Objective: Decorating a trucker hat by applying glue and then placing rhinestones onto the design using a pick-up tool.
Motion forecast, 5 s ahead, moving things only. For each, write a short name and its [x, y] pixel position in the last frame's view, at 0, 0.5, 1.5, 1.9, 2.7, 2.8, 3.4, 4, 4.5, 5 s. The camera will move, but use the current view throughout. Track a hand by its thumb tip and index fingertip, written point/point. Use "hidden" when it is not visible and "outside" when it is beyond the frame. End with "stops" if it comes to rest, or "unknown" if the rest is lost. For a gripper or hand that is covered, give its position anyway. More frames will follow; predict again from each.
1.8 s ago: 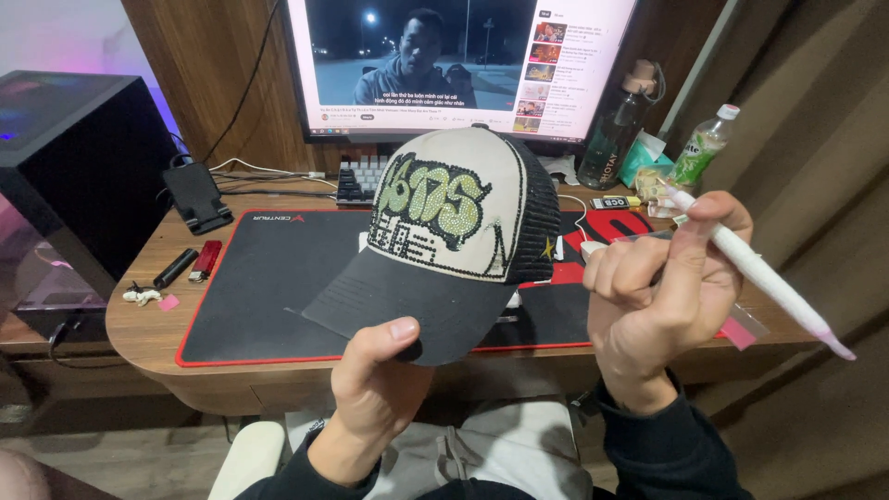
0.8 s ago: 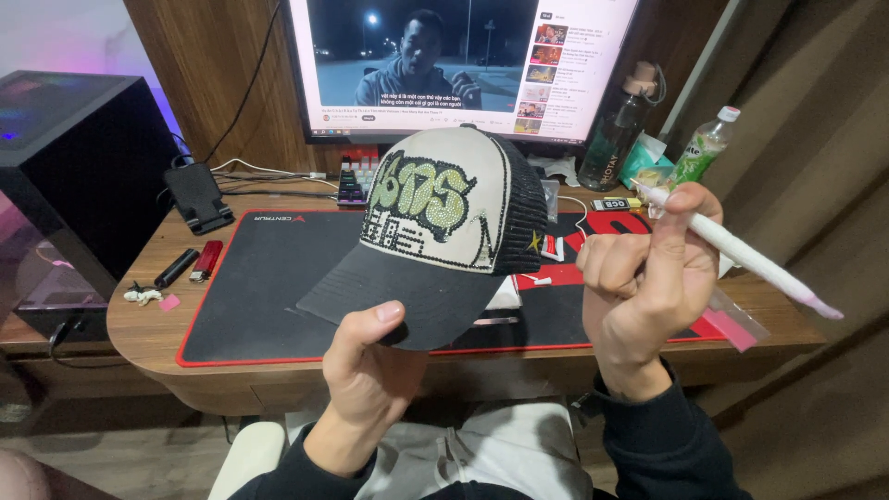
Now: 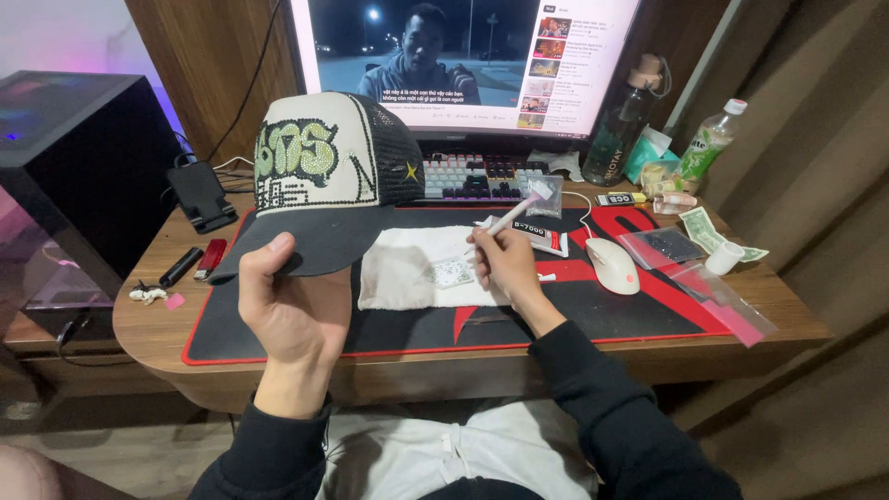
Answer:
black and white trucker hat with green lettering: [326, 183] [336, 184] [347, 188] [372, 200] [440, 243] stops
white rhinestone pick-up pen with pink end: [508, 219] [485, 223] [486, 224] [541, 206] [642, 270] [643, 273] [644, 281] stops
left hand: [284, 238]/[296, 188] [296, 239]/[307, 191] [311, 244]/[326, 200] [342, 255]/[356, 214] [453, 344]/[436, 269] [454, 350]/[437, 273] [459, 360]/[436, 275] stops
right hand: [474, 228]/[469, 238] [458, 247]/[460, 246] [458, 250]/[461, 250] [501, 215]/[497, 217] [553, 244]/[554, 242] stops

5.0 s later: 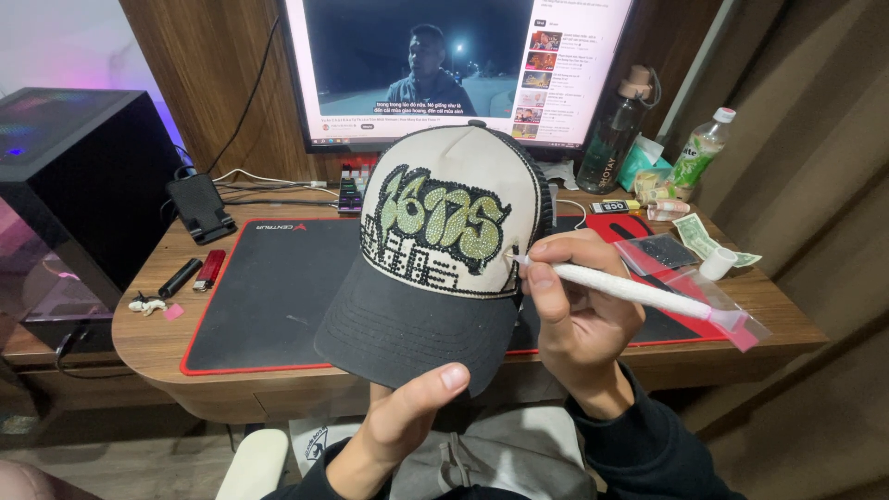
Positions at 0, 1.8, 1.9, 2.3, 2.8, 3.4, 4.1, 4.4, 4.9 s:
black and white trucker hat with green lettering: [439, 258] [456, 251] [451, 248] [334, 187] [361, 192] [377, 202] [375, 207] [405, 222] [443, 245]
white rhinestone pick-up pen with pink end: [628, 289] hidden hidden [590, 212] [481, 230] [478, 233] [520, 224] [588, 229] [624, 278]
left hand: [456, 372]/[435, 285] [410, 343]/[419, 269] [403, 336]/[410, 270] [330, 270]/[337, 225] [361, 274]/[367, 258] [376, 276]/[381, 269] [378, 271]/[383, 256] [413, 273]/[412, 266] [457, 339]/[436, 263]

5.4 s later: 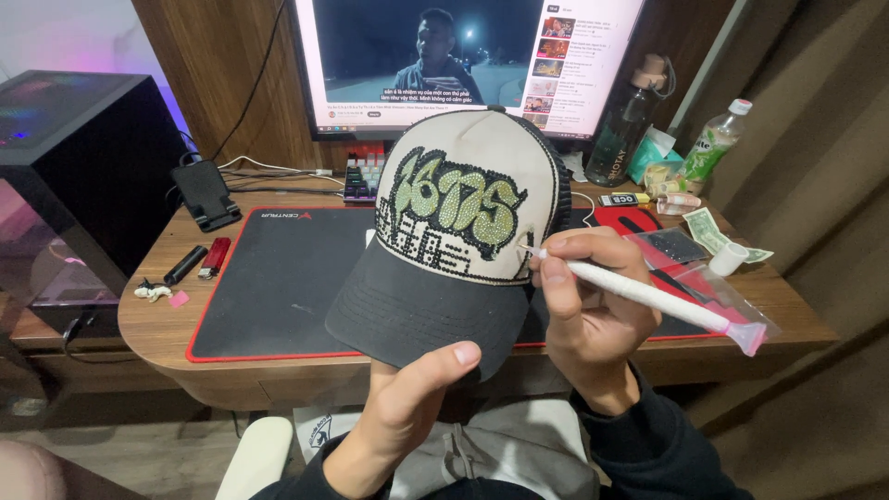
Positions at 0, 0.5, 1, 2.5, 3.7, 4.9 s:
black and white trucker hat with green lettering: [453, 243] [452, 243] [453, 244] [452, 244] [461, 241] [439, 232]
white rhinestone pick-up pen with pink end: [642, 293] [640, 293] [639, 293] [640, 295] [674, 234] [607, 217]
left hand: [468, 349]/[448, 272] [468, 351]/[451, 277] [470, 350]/[454, 274] [468, 354]/[457, 282] [421, 308]/[430, 270] [378, 264]/[398, 236]
right hand: [555, 254]/[562, 253] [552, 255]/[558, 252] [550, 254]/[557, 250] [551, 257]/[557, 255] [608, 217]/[606, 218] [571, 201]/[569, 203]

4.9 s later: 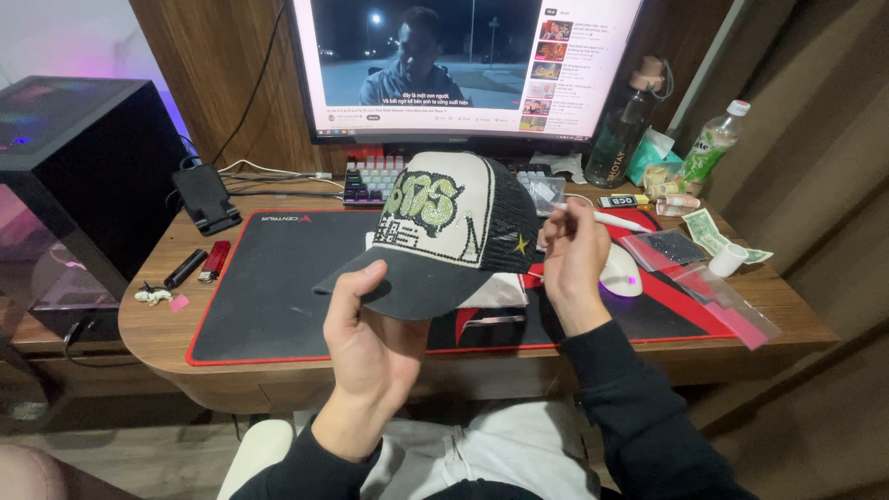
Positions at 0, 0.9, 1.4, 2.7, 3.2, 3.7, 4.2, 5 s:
black and white trucker hat with green lettering: [438, 233] [358, 206] [366, 206] [379, 217] [446, 251] [456, 255] stops
white rhinestone pick-up pen with pink end: [606, 218] [492, 235] [489, 237] [575, 191] [665, 253] [671, 290] stops
left hand: [377, 266]/[397, 238] [305, 245]/[318, 226] [312, 247]/[325, 232] [381, 273]/[387, 253] [477, 360]/[459, 293] [471, 369]/[450, 282] [475, 379]/[455, 285] [476, 378]/[455, 285]
right hand: [570, 202]/[568, 204] [466, 256]/[467, 253] [464, 259]/[466, 256] [544, 196]/[536, 205] [572, 251]/[576, 249] [565, 263]/[575, 261] stops

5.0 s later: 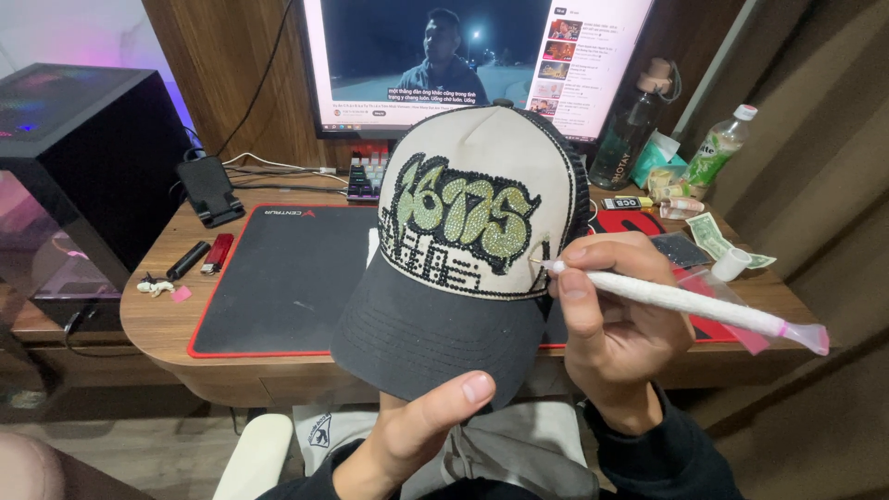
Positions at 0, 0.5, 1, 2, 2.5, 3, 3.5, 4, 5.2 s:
white rhinestone pick-up pen with pink end: [681, 299] [676, 294] [677, 294] [664, 285] [660, 290] [663, 292] [663, 294] [665, 291] [667, 277]
left hand: [483, 380]/[463, 286] [482, 379]/[464, 286] [471, 370]/[447, 278] [418, 309]/[440, 260] [444, 341]/[432, 261] [446, 344]/[437, 265] [447, 344]/[437, 264] [446, 346]/[438, 264] [430, 333]/[430, 260]
right hand: [573, 265]/[580, 262] [571, 263]/[576, 262] [573, 264]/[580, 260] [569, 250]/[575, 245] [564, 255]/[565, 252] [567, 256]/[568, 255] [565, 256]/[567, 256] [568, 259]/[570, 256] [571, 249]/[574, 245]

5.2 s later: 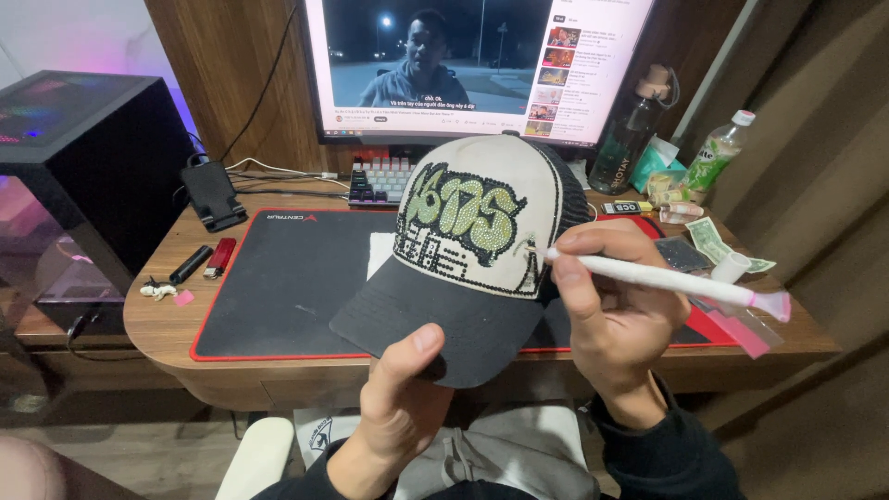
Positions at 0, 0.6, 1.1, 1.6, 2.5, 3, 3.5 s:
black and white trucker hat with green lettering: [467, 257] [465, 260] [466, 260] [466, 260] [422, 204] [408, 212] [405, 220]
white rhinestone pick-up pen with pink end: [663, 279] [660, 285] [663, 286] [661, 285] [674, 203] [637, 195] [571, 212]
left hand: [429, 335]/[429, 263] [439, 347]/[435, 269] [440, 348]/[436, 268] [440, 348]/[433, 269] [400, 292]/[410, 261] [413, 278]/[406, 273] [407, 275]/[396, 275]
right hand: [569, 252]/[571, 248] [565, 258]/[569, 253] [569, 258]/[573, 253] [569, 257]/[574, 253] [626, 191]/[615, 190] [599, 181]/[590, 178] [525, 210]/[521, 207]

